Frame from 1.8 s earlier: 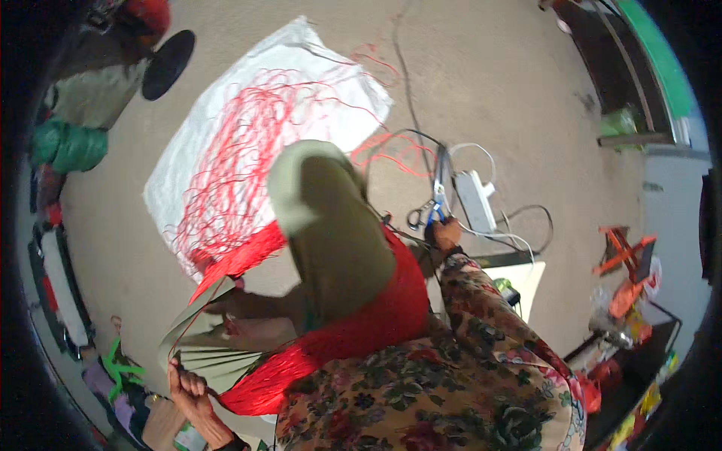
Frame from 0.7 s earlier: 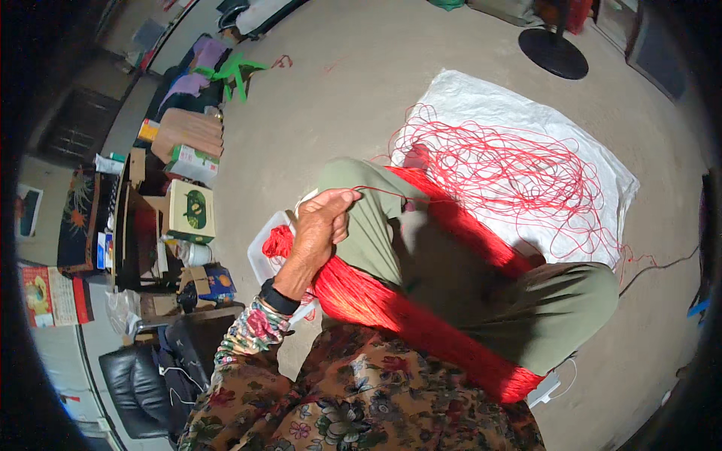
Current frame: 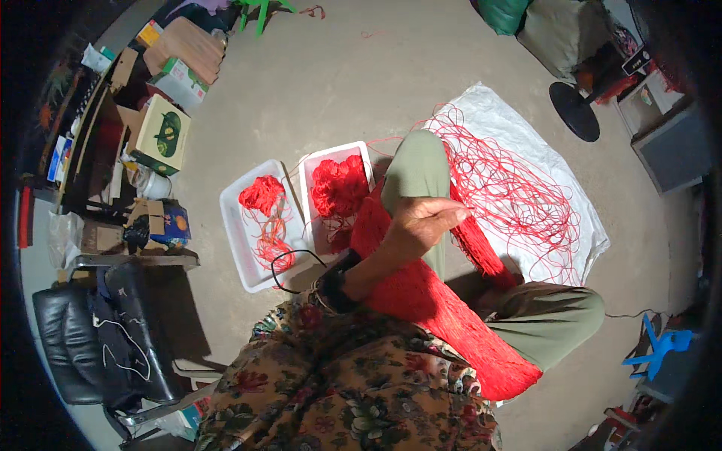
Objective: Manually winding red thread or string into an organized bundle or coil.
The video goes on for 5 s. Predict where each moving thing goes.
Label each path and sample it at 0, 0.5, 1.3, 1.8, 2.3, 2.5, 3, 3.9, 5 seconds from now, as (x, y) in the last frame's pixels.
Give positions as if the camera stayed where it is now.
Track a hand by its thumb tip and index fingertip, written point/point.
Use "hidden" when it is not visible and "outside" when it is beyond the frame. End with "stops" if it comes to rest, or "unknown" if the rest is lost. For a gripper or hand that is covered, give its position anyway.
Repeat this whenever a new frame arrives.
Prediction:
large black scissors with blue handle: hidden (600, 380) (584, 389) (584, 387) (495, 317) (488, 310) (499, 299) (514, 312) (599, 359)
length of red string: (468, 212) (466, 206) (447, 191) (459, 205) (494, 195) (500, 201) (505, 236) (526, 259) (488, 226)
left hand: (460, 212)/(462, 213) (464, 210)/(465, 209) (434, 187)/(438, 196) (448, 196)/(449, 205) (498, 191)/(488, 199) (501, 199)/(492, 204) (503, 238)/(491, 243) (526, 258)/(516, 268) (468, 218)/(468, 218)
right hand: (514, 350)/(517, 344) (575, 392)/(582, 377) (554, 393)/(552, 390) (556, 390)/(554, 387) (494, 391)/(465, 365) (491, 386)/(463, 364) (496, 375)/(477, 356) (506, 382)/(475, 356) (557, 389)/(553, 379)

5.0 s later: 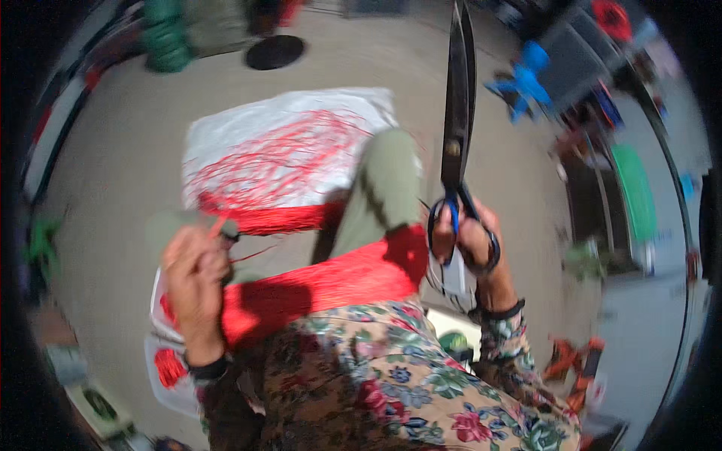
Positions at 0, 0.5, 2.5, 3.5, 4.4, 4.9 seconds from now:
large black scissors with blue handle: (455, 152) (479, 260) hidden hidden hidden hidden
length of red string: (218, 225) (163, 190) (189, 183) (82, 407) outside outside
left hand: (198, 243)/(198, 243) (150, 191)/(157, 203) (149, 199)/(165, 219) unknown
right hand: (454, 224)/(445, 221) (465, 268)/(464, 280) (446, 138)/(442, 128) (300, 144)/(294, 154) (277, 154)/(273, 163) (276, 156)/(274, 164)

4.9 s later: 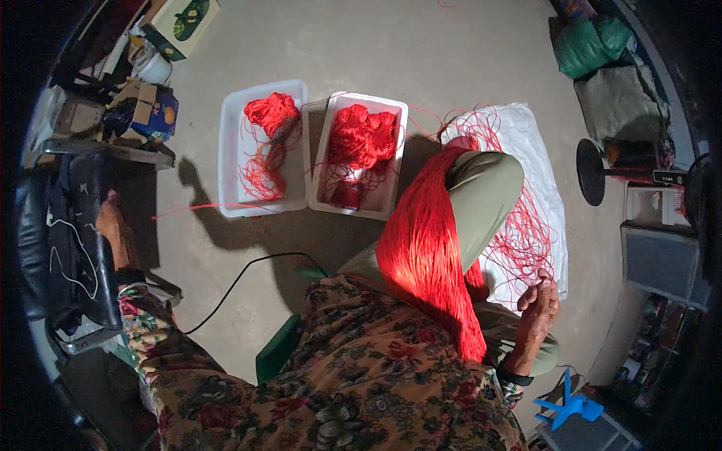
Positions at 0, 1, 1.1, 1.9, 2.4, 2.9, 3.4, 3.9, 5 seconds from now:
length of red string: (201, 207) (563, 285) (568, 283) (567, 275) (566, 291) (578, 285) (588, 283) (585, 286) (581, 316)
left hand: (111, 194)/(112, 196) (572, 285)/(569, 281) (573, 282)/(573, 285) (584, 246)/(577, 248) (582, 235)/(582, 232) (578, 280)/(571, 282) (589, 281)/(581, 283) (575, 289)/(571, 290) (571, 309)/(567, 310)
right hand: (548, 280)/(540, 272) (557, 291)/(544, 288) (560, 286)/(547, 287) (554, 309)/(548, 300) (567, 309)/(559, 308) (568, 288)/(559, 284) (588, 288)/(576, 285) (590, 298)/(582, 280) (595, 332)/(583, 331)

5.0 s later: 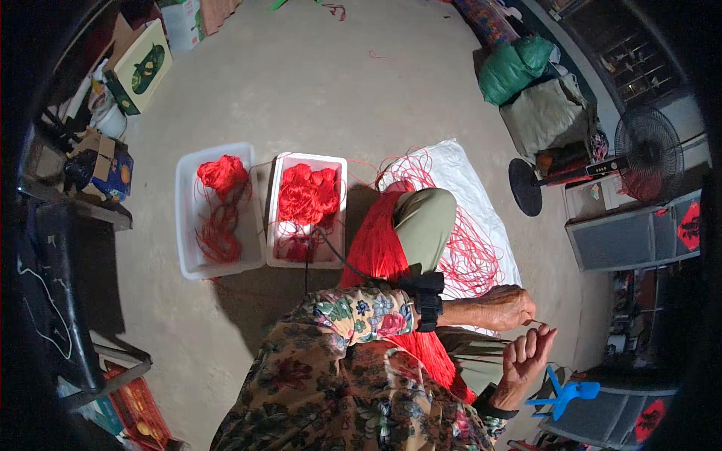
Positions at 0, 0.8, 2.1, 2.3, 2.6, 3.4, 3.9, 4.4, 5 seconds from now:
length of red string: (537, 322) (526, 302) (543, 328) (545, 328) (546, 322) (535, 342) (533, 356) (529, 370) (527, 367)
left hand: (525, 319)/(522, 321) (517, 298)/(510, 299) (514, 321)/(509, 321) (518, 313)/(513, 313) (500, 333)/(493, 331) (557, 294)/(554, 292) (480, 369)/(482, 367) (548, 297)/(544, 298) (562, 308)/(564, 302)
right hand: (556, 332)/(543, 335) (548, 313)/(538, 297) (574, 332)/(583, 314) (574, 334)/(585, 316) (572, 331)/(581, 313) (524, 337)/(545, 326) (583, 340)/(588, 313) (519, 356)/(547, 340) (521, 335)/(541, 328)

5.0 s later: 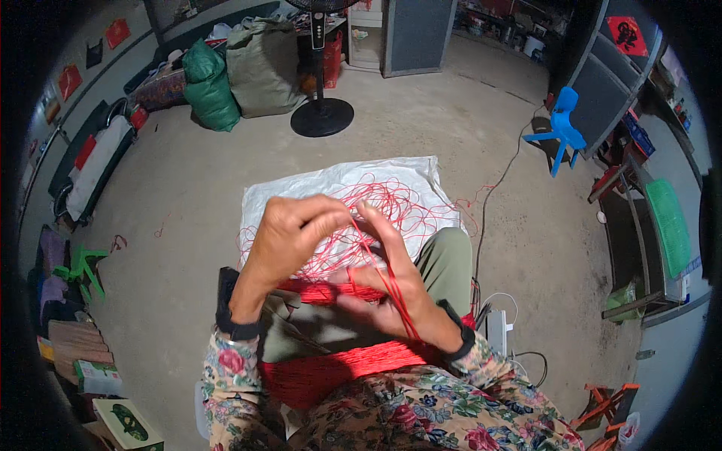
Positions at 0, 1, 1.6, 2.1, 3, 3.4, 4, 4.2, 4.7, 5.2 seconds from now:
length of red string: (398, 298) (455, 232) (447, 296) (422, 319) (463, 244) (434, 319) (422, 310) (464, 302) (425, 319) (400, 266)
left hand: (342, 226)/(340, 214) (413, 316)/(419, 307) (378, 270)/(388, 266) (353, 212)/(359, 205) (416, 321)/(421, 321) (369, 212)/(373, 213) (353, 253)/(377, 228) (395, 262)/(405, 254) (374, 241)/(371, 217) (391, 337)/(397, 326)
right hand: (348, 298)/(343, 278) (422, 226)/(409, 174) (389, 314)/(370, 280) (356, 343)/(352, 291) (400, 220)/(406, 198) (374, 333)/(372, 302) (362, 306)/(365, 281) (391, 343)/(391, 326) (367, 310)/(372, 277) (360, 248)/(366, 231)

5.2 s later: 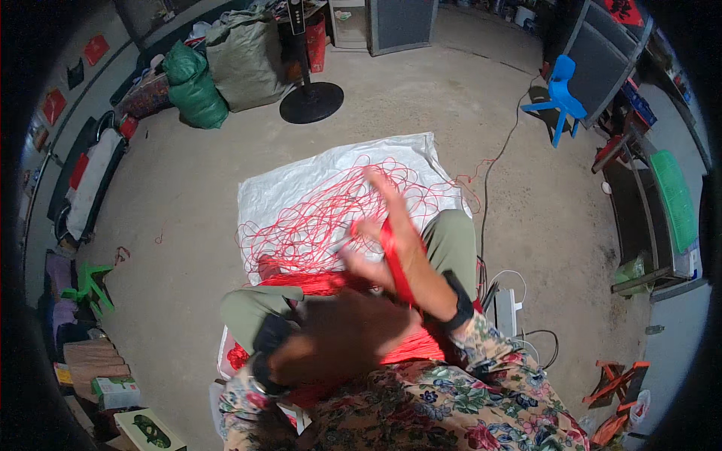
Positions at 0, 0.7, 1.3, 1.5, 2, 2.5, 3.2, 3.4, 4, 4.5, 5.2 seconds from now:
length of red string: (395, 262) (391, 267) (402, 239) (401, 307) (409, 244) (444, 319) (451, 314) (449, 298) (401, 330) (390, 262) (415, 244)
left hand: (390, 337)/(397, 325) (380, 328)/(376, 323) (401, 356)/(408, 347) (350, 286)/(360, 272) (411, 344)/(418, 330) (383, 274)/(397, 270) (369, 253)/(374, 246) (381, 298)/(392, 286) (313, 260)/(320, 258) (386, 363)/(395, 348) (390, 376)/(405, 366)
right hand: (349, 246)/(355, 227) (350, 255)/(358, 236) (357, 223)/(372, 209) (354, 299)/(364, 255) (361, 231)/(374, 219) (364, 357)/(349, 264) (373, 329)/(369, 266) (368, 322)/(374, 293) (344, 319)/(356, 250) (349, 246)/(357, 224) (363, 213)/(374, 199)

